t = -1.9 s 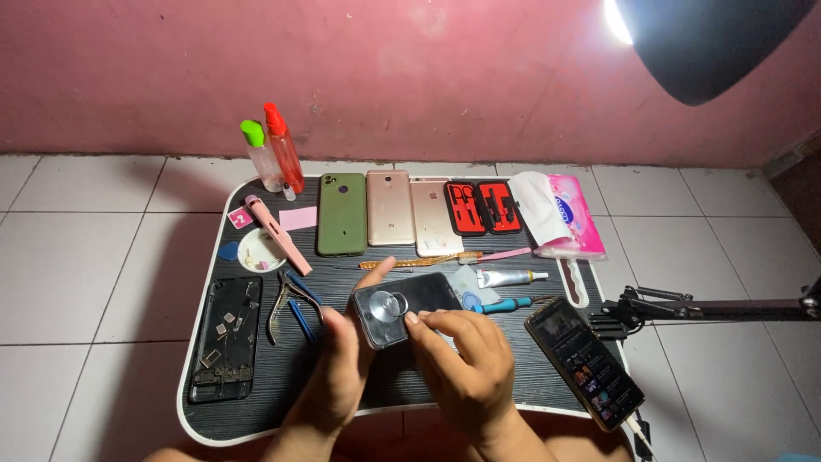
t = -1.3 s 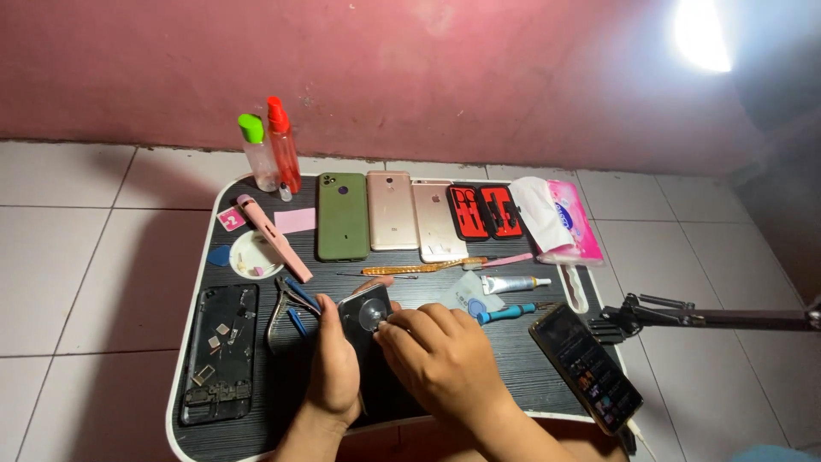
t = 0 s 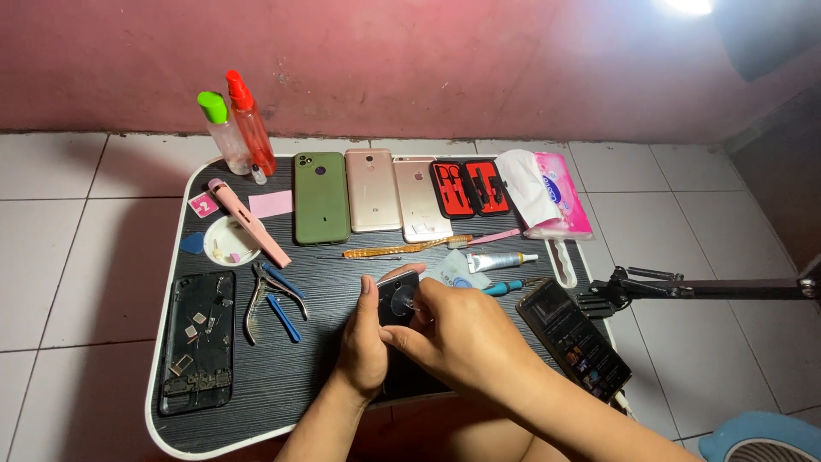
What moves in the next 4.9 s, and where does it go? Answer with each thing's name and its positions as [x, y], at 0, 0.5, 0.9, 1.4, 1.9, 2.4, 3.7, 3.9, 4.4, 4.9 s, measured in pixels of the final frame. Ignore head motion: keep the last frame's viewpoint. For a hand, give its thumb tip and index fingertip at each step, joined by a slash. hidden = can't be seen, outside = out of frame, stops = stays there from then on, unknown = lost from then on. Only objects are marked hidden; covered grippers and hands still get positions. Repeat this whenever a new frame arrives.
right hand: [388, 337]/[428, 326] [386, 336]/[427, 322] [386, 334]/[428, 324] [386, 333]/[430, 326] [387, 330]/[430, 327] [385, 328]/[425, 331] [385, 324]/[422, 348] [384, 324]/[423, 347] [384, 321]/[428, 349] [385, 320]/[428, 354]

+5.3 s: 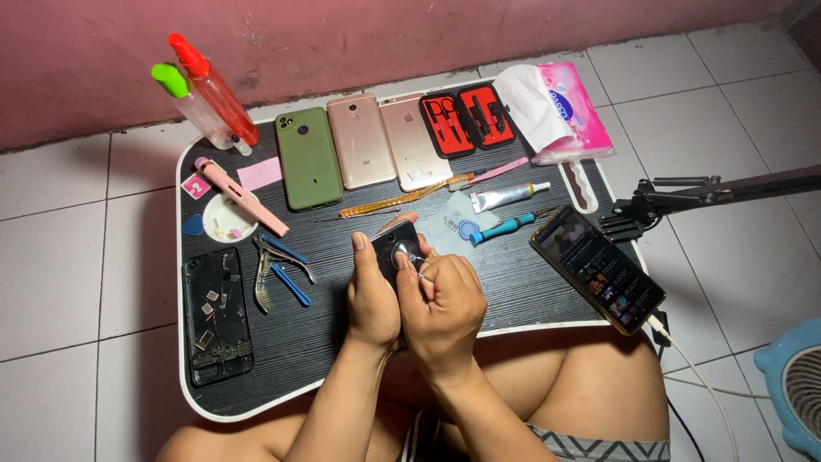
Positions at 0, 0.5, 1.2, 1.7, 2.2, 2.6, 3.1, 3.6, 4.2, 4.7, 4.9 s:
black smartphone: [400, 280] [397, 282] [394, 297] [395, 296] [386, 291] [394, 288] [399, 290] [390, 292] stops
clear suction cup with metal ring: [405, 254] [405, 254] [390, 264] [388, 264] [372, 259] [381, 258] [387, 261] [375, 264] stops
blue plastic pry pick: [468, 230] [468, 230] [467, 231] [453, 234] [451, 237] [439, 269] [444, 266] [425, 270] [415, 264] [411, 264] [409, 260]
left hand: [353, 234]/[415, 218] [353, 236]/[416, 218] [332, 242]/[409, 223] [332, 246]/[398, 225] [374, 254]/[381, 221] [382, 249]/[393, 219] [393, 254]/[394, 223] [377, 251]/[383, 225] [364, 243]/[383, 223] stops
right hand: [402, 257]/[430, 305] [404, 257]/[429, 302] [476, 240]/[478, 220] [455, 243]/[459, 222] [454, 243]/[440, 216] [447, 270]/[437, 256] [444, 270]/[442, 247] [425, 274]/[429, 258] [420, 269]/[422, 254] [416, 266]/[414, 258] [414, 264]/[416, 256]

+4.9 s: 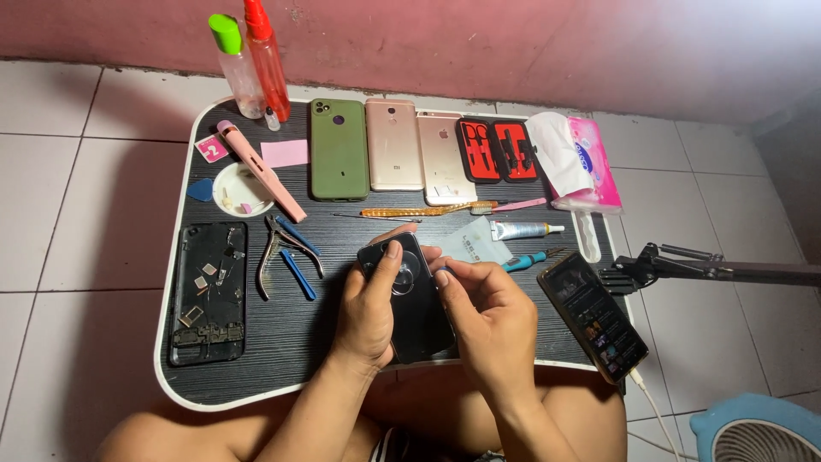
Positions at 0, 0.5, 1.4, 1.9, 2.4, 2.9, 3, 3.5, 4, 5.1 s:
black smartphone: [409, 299] [411, 299] [418, 302] [426, 289] [422, 292] [428, 292] [429, 289] [425, 287] stops
clear suction cup with metal ring: [403, 269] [404, 274] [415, 275] [425, 261] stops
blue plastic pry pick: [439, 272] [435, 265] [446, 259] [460, 258] [459, 269] [465, 272] [467, 268] [467, 271] [463, 269] [458, 225]
left hand: [395, 247]/[413, 229] [399, 246]/[417, 233] [416, 248]/[436, 234] [430, 235]/[441, 224] [422, 240]/[422, 222] [432, 241]/[430, 225] [434, 236]/[427, 215] [421, 238]/[420, 228] [410, 237]/[423, 230] [390, 234]/[423, 208]
right hand: [443, 277]/[444, 269] [440, 270]/[443, 262] [448, 266]/[449, 260] [459, 267]/[464, 253] [461, 277]/[464, 264] [457, 272]/[461, 269] [460, 269]/[464, 264] [461, 276]/[466, 264] [461, 274]/[466, 263] [468, 228]/[462, 209]

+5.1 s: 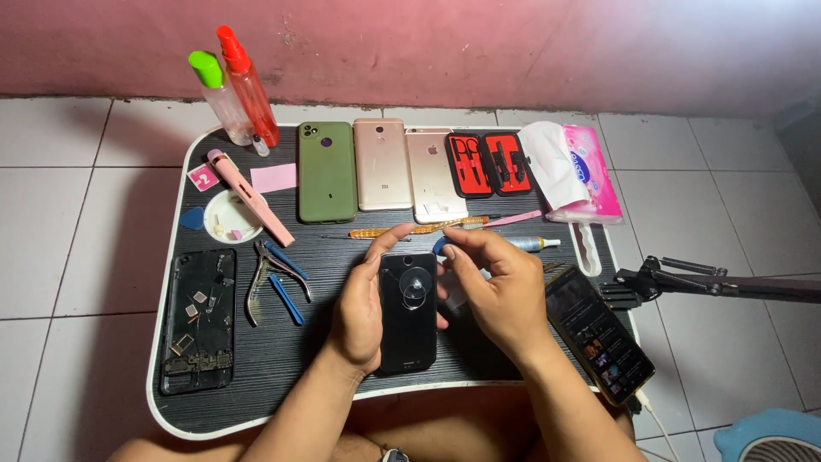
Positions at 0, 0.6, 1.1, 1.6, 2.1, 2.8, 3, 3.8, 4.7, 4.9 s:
black smartphone: [408, 313] [403, 314] [401, 309] [399, 312] [398, 309] [401, 310] [400, 313] [383, 332] [387, 339] [386, 339]
clear suction cup with metal ring: [416, 284] [415, 287] [409, 281] [407, 282] [405, 280] [408, 278] [413, 282] [407, 305] stops
blue plastic pry pick: [441, 246] [433, 247] [427, 244] [426, 245] [425, 245] [436, 239] [420, 254] hidden hidden hidden
left hand: [374, 257]/[409, 227] [378, 254]/[422, 229] [373, 252]/[420, 229] [371, 253]/[422, 233] [370, 247]/[425, 227] [377, 253]/[406, 221] [380, 240]/[420, 237] [372, 235]/[433, 285] [382, 240]/[436, 283] [376, 234]/[437, 279]
right hand: [452, 250]/[446, 230] [423, 253]/[408, 246] [426, 252]/[418, 238] [425, 247]/[423, 234] [421, 252]/[411, 246] [449, 238]/[444, 225] [432, 249]/[420, 245] [416, 260]/[405, 266] [420, 273]/[411, 283] [413, 273]/[406, 282]

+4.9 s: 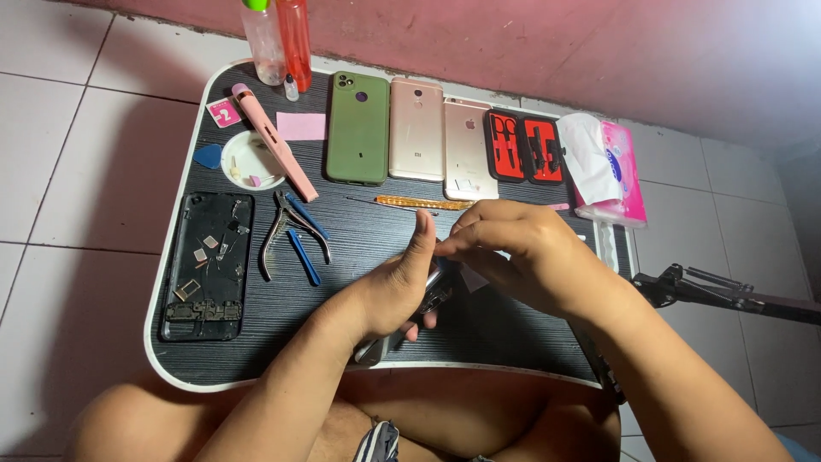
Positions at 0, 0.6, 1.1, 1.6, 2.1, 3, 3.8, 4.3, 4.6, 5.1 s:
black smartphone: [410, 317] [399, 316] [391, 313] [386, 294] [409, 293] [410, 297] [415, 310] [425, 311] [427, 318] [429, 323]
clear suction cup with metal ring: [437, 290] hidden hidden [414, 269] [417, 255] [419, 261] [437, 274] stops
left hand: [423, 205]/[464, 262] [384, 207]/[457, 275] [351, 190]/[431, 267] [415, 205]/[438, 245] [382, 226]/[415, 213] [383, 228]/[417, 216] [420, 235]/[444, 239] [422, 232]/[428, 235] [429, 235]/[431, 241] [420, 237]/[414, 240]
right hand: [457, 252]/[450, 260] [431, 264]/[436, 272] [414, 273]/[426, 275] [495, 219]/[490, 212] [414, 275]/[423, 270] [421, 285]/[437, 293] [461, 285]/[471, 301] [467, 266]/[477, 286] [468, 262]/[474, 279] [457, 257]/[471, 265]

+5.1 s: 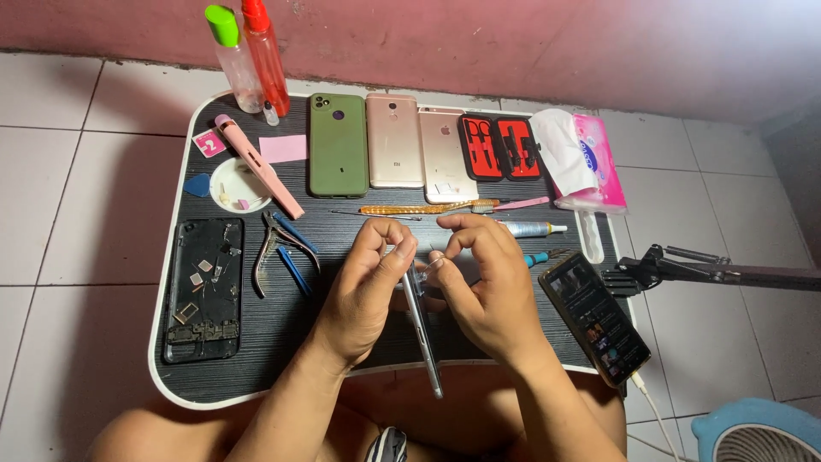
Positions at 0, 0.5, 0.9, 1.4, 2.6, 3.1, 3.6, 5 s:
black smartphone: [418, 321] [391, 310] [375, 288] [379, 285] [386, 282] [386, 284] [388, 290] [400, 294]
clear suction cup with metal ring: [422, 271] [387, 250] [359, 241] [363, 244] [375, 245] [372, 246] [374, 246] [384, 246]
blue plastic pry pick: hidden [460, 229] [459, 231] [419, 275] [390, 273] [390, 277] [396, 287] [412, 310]
left hand: [402, 240]/[397, 244] [375, 234]/[366, 242] [352, 239]/[340, 239] [345, 252]/[334, 247] [371, 262]/[353, 245] [369, 256]/[351, 245] [378, 260]/[359, 248] [384, 259]/[363, 252]
right hand: [437, 255]/[451, 262] [468, 240]/[472, 222] [465, 241]/[471, 222] [424, 284]/[414, 270] [395, 288]/[399, 286] [400, 293]/[403, 280] [405, 306]/[405, 292] [415, 334]/[414, 326]

